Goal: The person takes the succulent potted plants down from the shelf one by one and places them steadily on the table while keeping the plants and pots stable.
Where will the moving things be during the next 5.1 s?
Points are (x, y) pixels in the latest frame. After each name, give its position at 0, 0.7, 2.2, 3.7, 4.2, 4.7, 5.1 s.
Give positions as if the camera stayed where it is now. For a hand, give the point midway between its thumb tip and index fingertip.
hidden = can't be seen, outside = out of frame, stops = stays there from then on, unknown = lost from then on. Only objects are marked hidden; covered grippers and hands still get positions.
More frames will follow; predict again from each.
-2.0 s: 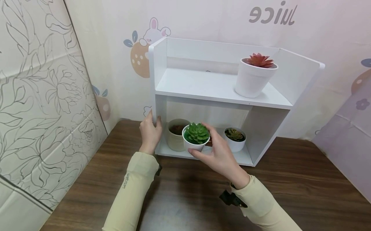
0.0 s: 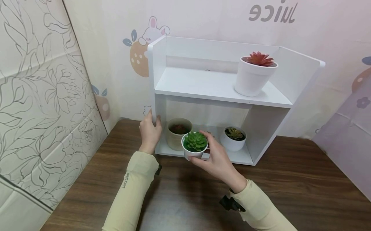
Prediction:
green succulent in small white pot: (195, 146) (194, 148) (194, 154) (192, 161) (192, 163) (191, 165) (190, 166)
right hand: (200, 145) (199, 148) (199, 154) (197, 161) (196, 163) (196, 165) (195, 166)

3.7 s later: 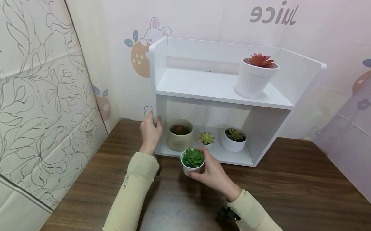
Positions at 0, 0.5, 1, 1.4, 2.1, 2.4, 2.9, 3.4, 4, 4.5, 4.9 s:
green succulent in small white pot: (192, 162) (192, 164) (191, 166) (191, 167) (191, 170) (191, 170) (191, 172) (191, 172) (192, 173) stops
right hand: (197, 162) (197, 164) (196, 166) (196, 167) (196, 170) (196, 170) (196, 172) (196, 172) (197, 173) (198, 175) (198, 176)

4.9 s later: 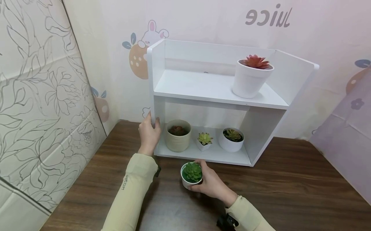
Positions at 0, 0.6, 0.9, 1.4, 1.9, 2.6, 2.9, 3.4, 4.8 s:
right hand: (197, 176) (198, 174) (200, 176) (202, 176) (203, 175) (207, 173) (208, 169) (208, 165) (212, 156)

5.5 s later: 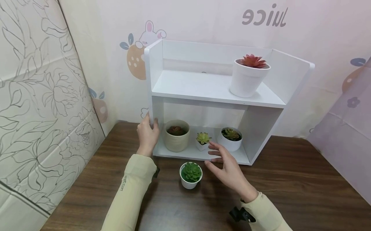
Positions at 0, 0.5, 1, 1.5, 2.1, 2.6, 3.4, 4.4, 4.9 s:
right hand: (213, 152) (217, 148) (218, 146) (219, 145) (221, 144) (224, 142) (227, 140) (231, 136) (232, 135)

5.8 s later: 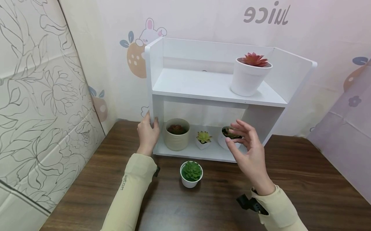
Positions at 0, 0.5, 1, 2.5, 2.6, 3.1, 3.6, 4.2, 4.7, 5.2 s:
right hand: (238, 131) (243, 128) (245, 125) (254, 116) (255, 115) (259, 113) (260, 110) (263, 104) (264, 101) (265, 97)

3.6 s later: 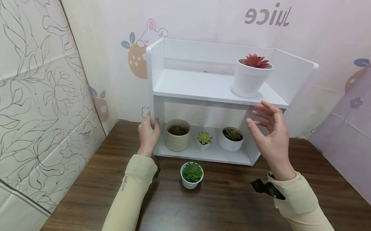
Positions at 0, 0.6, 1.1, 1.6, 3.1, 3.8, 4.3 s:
right hand: (261, 111) (264, 105) (265, 102) (266, 99) (266, 87) (266, 80) (264, 75)

